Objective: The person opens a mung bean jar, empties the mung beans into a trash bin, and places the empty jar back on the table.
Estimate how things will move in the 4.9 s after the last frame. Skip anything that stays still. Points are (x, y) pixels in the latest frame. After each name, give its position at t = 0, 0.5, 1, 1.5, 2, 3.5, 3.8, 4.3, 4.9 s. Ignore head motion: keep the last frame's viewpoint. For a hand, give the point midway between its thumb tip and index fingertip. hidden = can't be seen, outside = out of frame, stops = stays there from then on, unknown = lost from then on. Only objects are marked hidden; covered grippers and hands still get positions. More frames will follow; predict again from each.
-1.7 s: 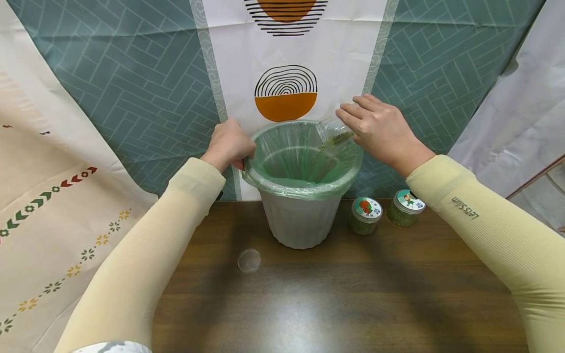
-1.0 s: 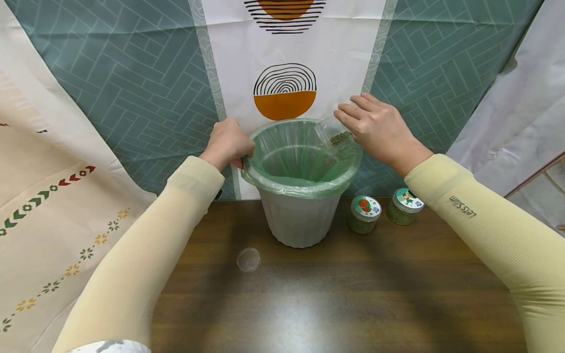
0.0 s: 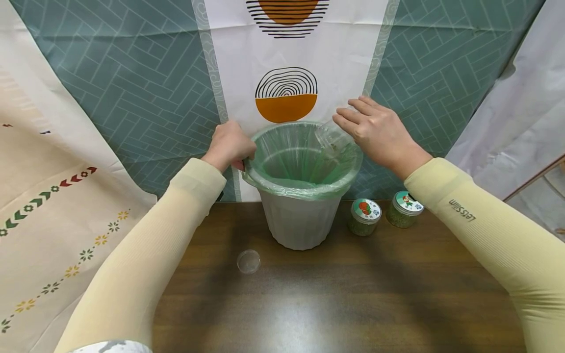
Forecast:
tall clear plastic jar: (336, 136) (335, 137) (334, 138) (332, 141) (340, 132) (462, 174) (463, 190) (453, 211) (446, 216)
right hand: (339, 119) (339, 122) (339, 125) (337, 129) (346, 128) (457, 172) (460, 188) (451, 208) (447, 217)

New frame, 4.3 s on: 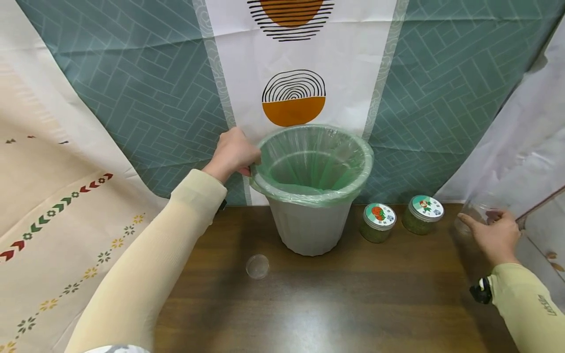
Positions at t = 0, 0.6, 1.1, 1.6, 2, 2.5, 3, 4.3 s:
left hand: (248, 158) (248, 158) (248, 157) (252, 158) (252, 158) (238, 155) (252, 201) (313, 287)
right hand: (475, 214) (470, 223) (465, 225) (474, 222) (478, 206) (440, 200) (409, 213) (407, 207)

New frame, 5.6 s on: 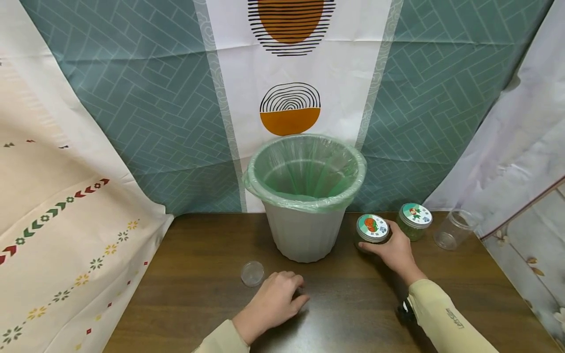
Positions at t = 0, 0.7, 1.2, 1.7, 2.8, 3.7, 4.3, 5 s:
short wide jar of mung beans: (371, 237) (339, 267) (332, 278) (331, 279) (331, 270) (333, 276) (335, 279) (335, 281)
jar lid with orange fruit picture: (373, 227) (335, 258) (321, 275) (320, 275) (314, 263) (316, 271) (317, 273) (316, 276)
left hand: (304, 294) (322, 264) (328, 276) (327, 277) (322, 265) (321, 268) (323, 273) (322, 275)
right hand: (370, 233) (336, 263) (322, 279) (322, 278) (321, 270) (323, 276) stops

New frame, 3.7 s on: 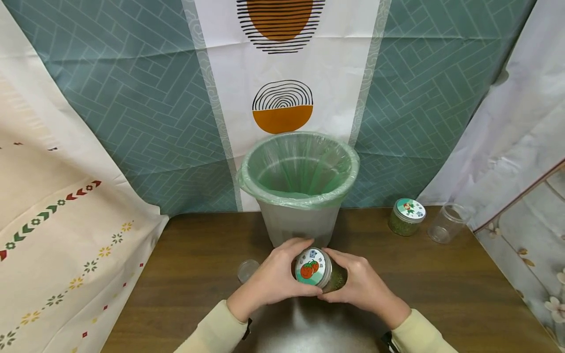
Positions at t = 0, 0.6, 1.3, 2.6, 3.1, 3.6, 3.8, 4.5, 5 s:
short wide jar of mung beans: (328, 273) (329, 275) (329, 277) (329, 278) (328, 279) (330, 277) (333, 273) (342, 254) (344, 252)
jar lid with orange fruit picture: (311, 268) (312, 270) (311, 273) (310, 275) (311, 277) (309, 272) (308, 268) (285, 271) (291, 278)
left hand: (316, 265) (318, 269) (317, 271) (314, 274) (317, 276) (315, 272) (313, 265) (287, 269) (289, 273)
right hand: (318, 273) (319, 275) (318, 277) (319, 279) (318, 279) (320, 278) (322, 274) (338, 256) (342, 254)

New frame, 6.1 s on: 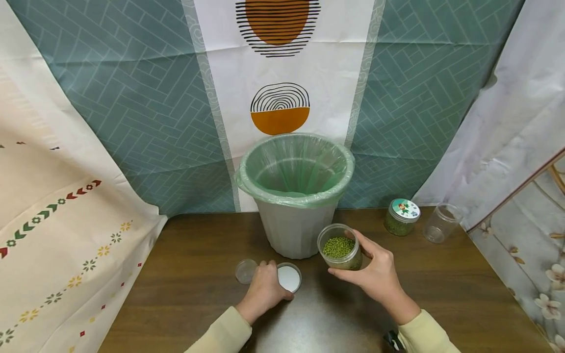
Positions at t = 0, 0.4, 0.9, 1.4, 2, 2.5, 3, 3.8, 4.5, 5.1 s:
short wide jar of mung beans: (341, 249) (343, 247) (350, 243) (349, 246) (349, 248) (357, 240) (385, 200) (387, 153) (374, 138) (366, 135)
left hand: (283, 285) (283, 283) (265, 249) (223, 194) (240, 162) stops
right hand: (338, 252) (341, 249) (348, 246) (347, 250) (347, 251) (355, 242) (382, 205) (381, 160) (366, 144) (363, 139)

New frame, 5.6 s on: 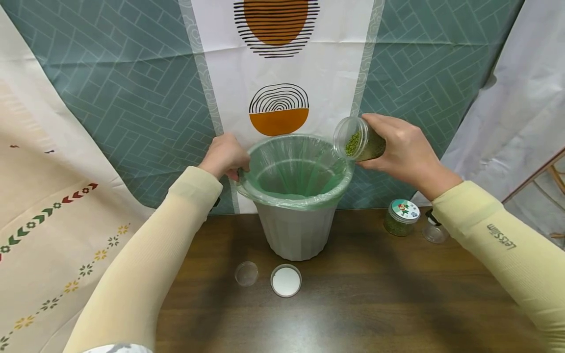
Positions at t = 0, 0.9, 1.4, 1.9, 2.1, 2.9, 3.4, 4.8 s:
short wide jar of mung beans: (358, 139) (349, 143) (347, 145) (346, 145) (346, 146) (345, 146) (345, 146) (341, 147)
right hand: (359, 140) (351, 143) (349, 145) (348, 145) (348, 146) stops

